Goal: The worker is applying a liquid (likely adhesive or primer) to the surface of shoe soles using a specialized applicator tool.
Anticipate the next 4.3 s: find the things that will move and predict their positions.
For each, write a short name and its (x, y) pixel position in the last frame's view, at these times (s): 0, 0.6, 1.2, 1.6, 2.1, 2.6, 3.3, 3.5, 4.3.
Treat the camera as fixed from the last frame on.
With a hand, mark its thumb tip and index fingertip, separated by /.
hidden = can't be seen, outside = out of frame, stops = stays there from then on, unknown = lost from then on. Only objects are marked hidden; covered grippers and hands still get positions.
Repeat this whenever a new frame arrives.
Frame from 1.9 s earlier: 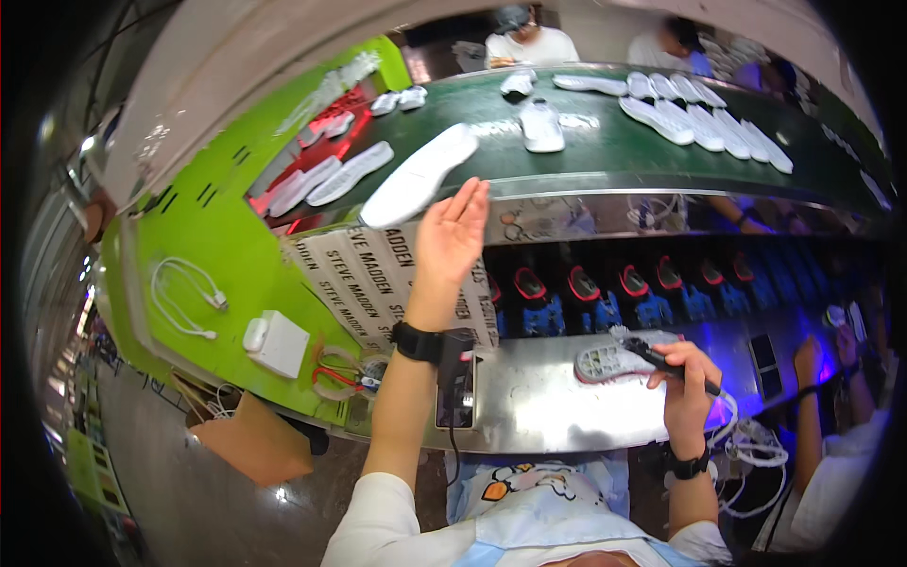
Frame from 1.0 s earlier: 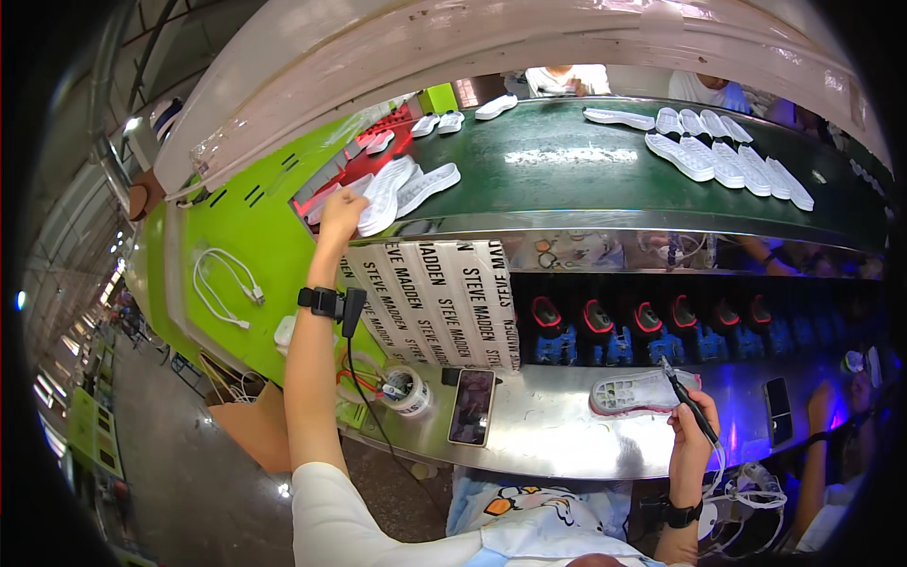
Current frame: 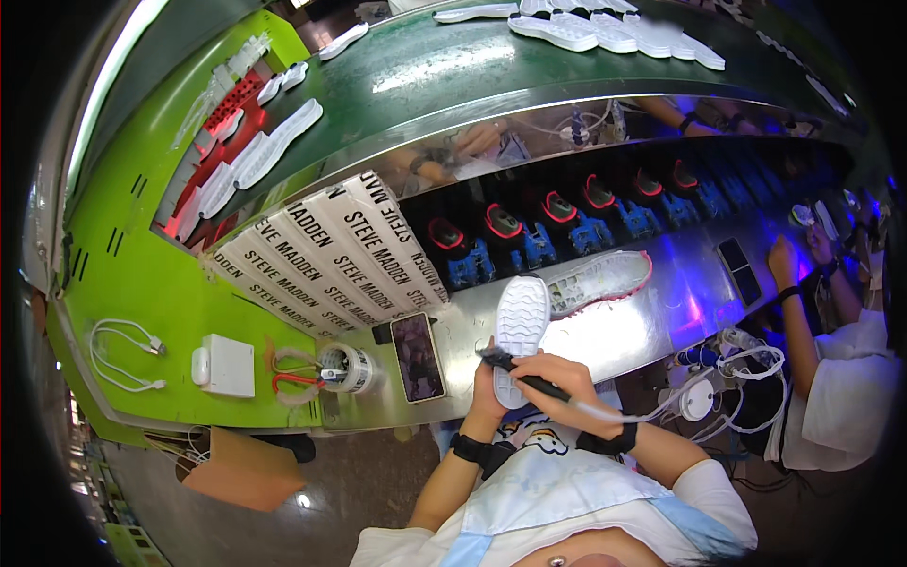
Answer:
black applicator brush with hose: (530, 378) (540, 366) (561, 350) (543, 342) (539, 356) (576, 353) (609, 299) (610, 299) (639, 298)
white shoe sole: (519, 337) (526, 322) (507, 308) (491, 313) (518, 302) (536, 324) (251, 173) stops
white shoe sole: (553, 31) (553, 31) (553, 31) (553, 31) (553, 31) (553, 31) (553, 31) (480, 38) (405, 187)
left hand: (484, 341)/(515, 331) (496, 311)/(528, 308) (473, 317)/(510, 299) (465, 324)/(499, 296) (480, 302)/(527, 297) (526, 305)/(548, 309) (416, 92)/(438, 80) (513, 71)/(511, 47) (396, 223)/(420, 187)
right hand: (529, 371)/(525, 359) (540, 388)/(523, 381) (552, 353)/(545, 336) (517, 364)/(512, 351) (537, 363)/(530, 368) (573, 364)/(568, 366) (629, 294)/(608, 296) (605, 315)/(611, 290) (633, 311)/(631, 293)

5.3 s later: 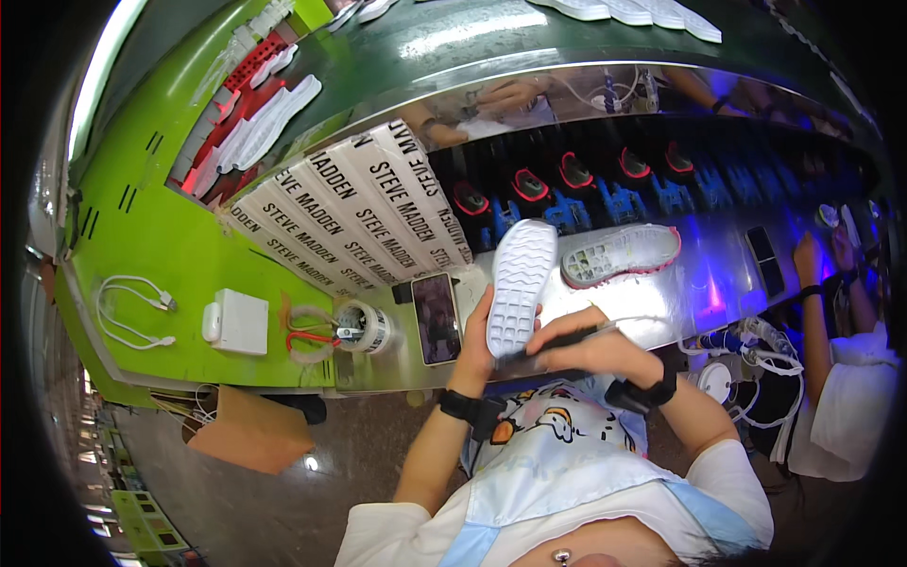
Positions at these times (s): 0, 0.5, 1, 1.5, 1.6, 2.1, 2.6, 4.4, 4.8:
black applicator brush with hose: (556, 342) (576, 357) (554, 341) (572, 337) (568, 323) (595, 331) (665, 282) (553, 358) (567, 358)
white shoe sole: (519, 288) (526, 335) (530, 288) (525, 276) (535, 273) (574, 300) (359, 110) (270, 115) (270, 115)
white shoe sole: (572, 7) (572, 7) (572, 7) (572, 7) (572, 7) (572, 7) (572, 7) (543, 296) (530, 337)
left hand: (489, 286)/(524, 284) (539, 300)/(549, 323) (505, 293)/(539, 275) (494, 269)/(543, 265) (505, 269)/(550, 272) (563, 285)/(575, 284) (399, 115)/(444, 94) (510, 276)/(543, 280) (557, 303)/(568, 319)
right hand: (545, 365)/(531, 357) (577, 366)/(562, 364) (549, 335)/(543, 318) (554, 333)/(544, 345) (560, 330)/(552, 342) (586, 340)/(579, 340) (691, 272)/(661, 284) (553, 360)/(537, 350) (568, 364)/(553, 358)

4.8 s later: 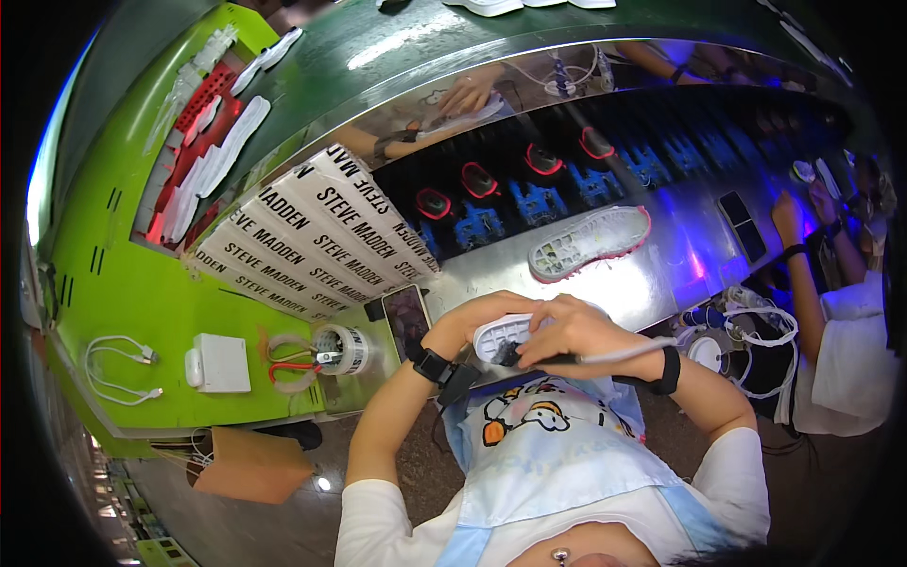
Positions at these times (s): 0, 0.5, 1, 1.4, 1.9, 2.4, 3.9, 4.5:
black applicator brush with hose: (546, 359) (550, 289) (546, 327) (559, 333) (605, 297) (618, 268) (521, 357) (556, 363)
white shoe sole: (507, 340) (514, 292) (498, 276) (534, 290) (522, 291) (217, 156) stops
white shoe sole: (485, 4) (485, 4) (485, 4) (485, 4) (485, 4) (485, 4) (477, 288) (507, 344)
left hand: (532, 302)/(546, 316) (484, 296)/(516, 278) (474, 271)/(522, 260) (497, 292)/(512, 278) (526, 269)/(543, 279) (381, 45)/(406, 31) (451, 295)/(483, 276) (526, 303)/(536, 321)
right hand: (548, 364)/(531, 360) (546, 296)/(542, 275) (524, 325)/(514, 331) (546, 343)/(538, 345) (599, 294)/(594, 304) (638, 253)/(612, 264) (514, 370)/(502, 359) (558, 371)/(541, 371)

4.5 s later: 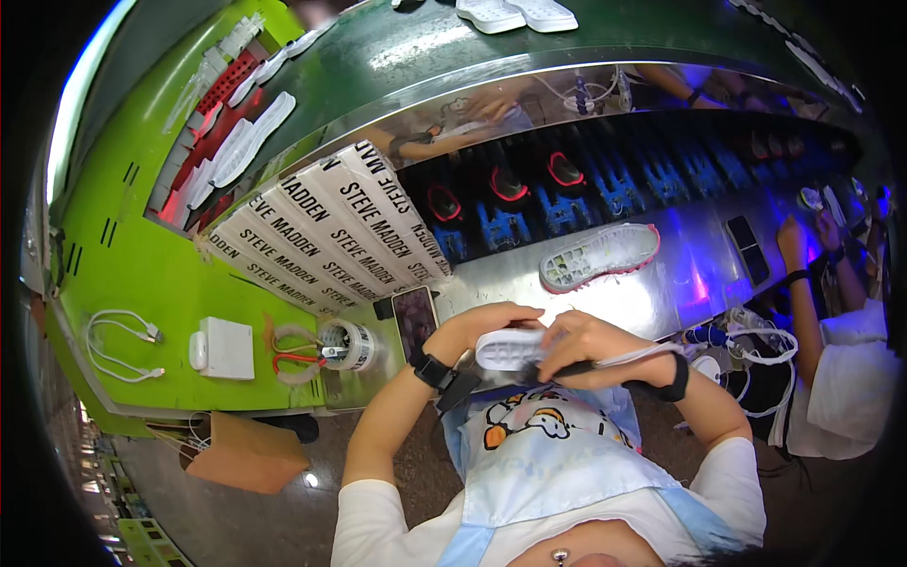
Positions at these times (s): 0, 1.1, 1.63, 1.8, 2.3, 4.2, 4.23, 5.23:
black applicator brush with hose: (564, 370) (546, 328) (576, 340) (605, 329) (651, 296) (536, 364) (536, 365) (533, 347)
white shoe sole: (514, 349) (516, 274) (560, 296) (549, 305) (469, 189) (248, 135) stops
white shoe sole: (490, 14) (490, 14) (490, 14) (490, 14) (490, 14) (514, 289) (521, 295) (515, 290)
left hand: (535, 310)/(543, 329) (486, 268)/(538, 263) (533, 288)/(551, 285) (538, 287)/(554, 294) (444, 162)/(507, 159) (480, 288)/(517, 287) (487, 285)/(523, 285) (484, 293)/(521, 270)
right hand: (565, 378)/(549, 377) (544, 323)/(534, 337) (568, 345)/(559, 346) (588, 338)/(581, 342) (682, 283)/(647, 298) (531, 377)/(513, 365) (535, 373)/(516, 361) (530, 351)/(523, 337)

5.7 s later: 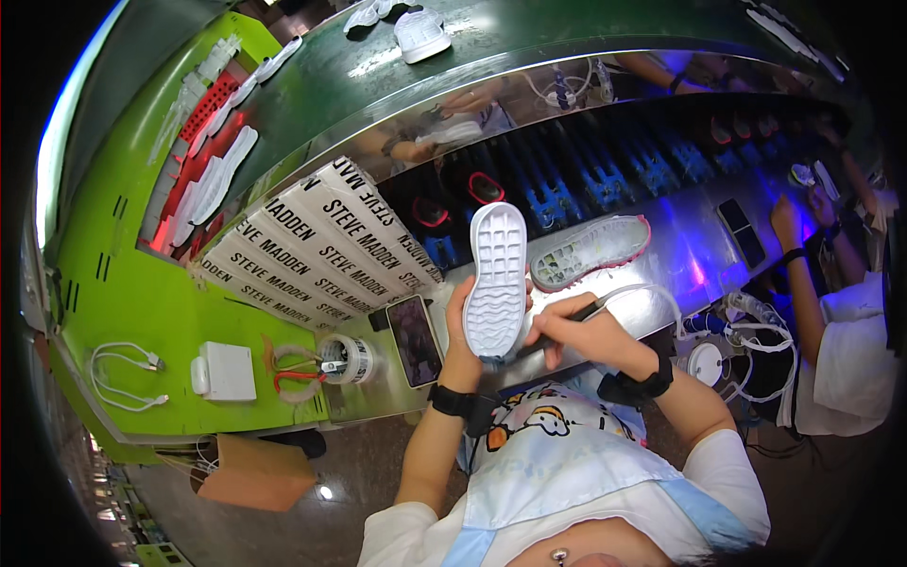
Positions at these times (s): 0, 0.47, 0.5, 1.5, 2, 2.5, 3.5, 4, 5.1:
black applicator brush with hose: (558, 327) (566, 343) (562, 340) (617, 264) (621, 277) (537, 296) (546, 364) (522, 325) (564, 346)
white shoe sole: (496, 281) (537, 295) (537, 296) hidden hidden hidden hidden hidden hidden
white shoe sole: (421, 37) (421, 37) (421, 37) (421, 37) (347, 63) (500, 322) (500, 346) (497, 303) (530, 290)
left hand: (469, 275)/(521, 266) (519, 276)/(541, 281) (521, 275)/(542, 281) (363, 84)/(377, 70) (357, 77)/(348, 75) (469, 320)/(503, 309) (519, 305)/(534, 320) (476, 306)/(505, 283) (503, 273)/(529, 275)
right hand: (532, 330)/(526, 345) (552, 353)/(545, 351) (550, 351)/(544, 350) (645, 248)/(622, 257) (614, 283)/(611, 262) (528, 320)/(522, 305) (549, 369)/(533, 364) (523, 330)/(515, 314) (546, 357)/(536, 357)

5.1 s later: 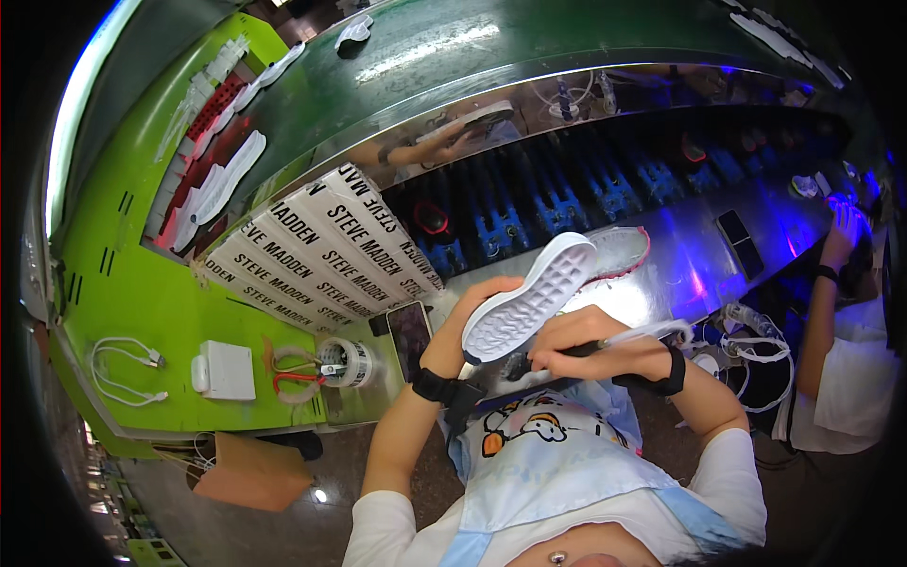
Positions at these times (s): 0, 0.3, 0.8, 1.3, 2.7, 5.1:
black applicator brush with hose: (563, 354) (575, 341) (618, 299) (569, 350) (606, 247) (616, 297)
white shoe sole: (530, 298) (538, 312) (520, 321) (488, 290) hidden hidden
left hand: (504, 281)/(530, 284) (518, 311)/(539, 289) (522, 304)/(529, 312) (461, 267)/(511, 258) (410, 73)/(378, 64) (420, 79)/(392, 77)
right hand: (544, 365)/(535, 364) (560, 356)/(553, 354) (599, 288)/(594, 306) (585, 361)/(569, 360) (621, 260)/(607, 260) unknown

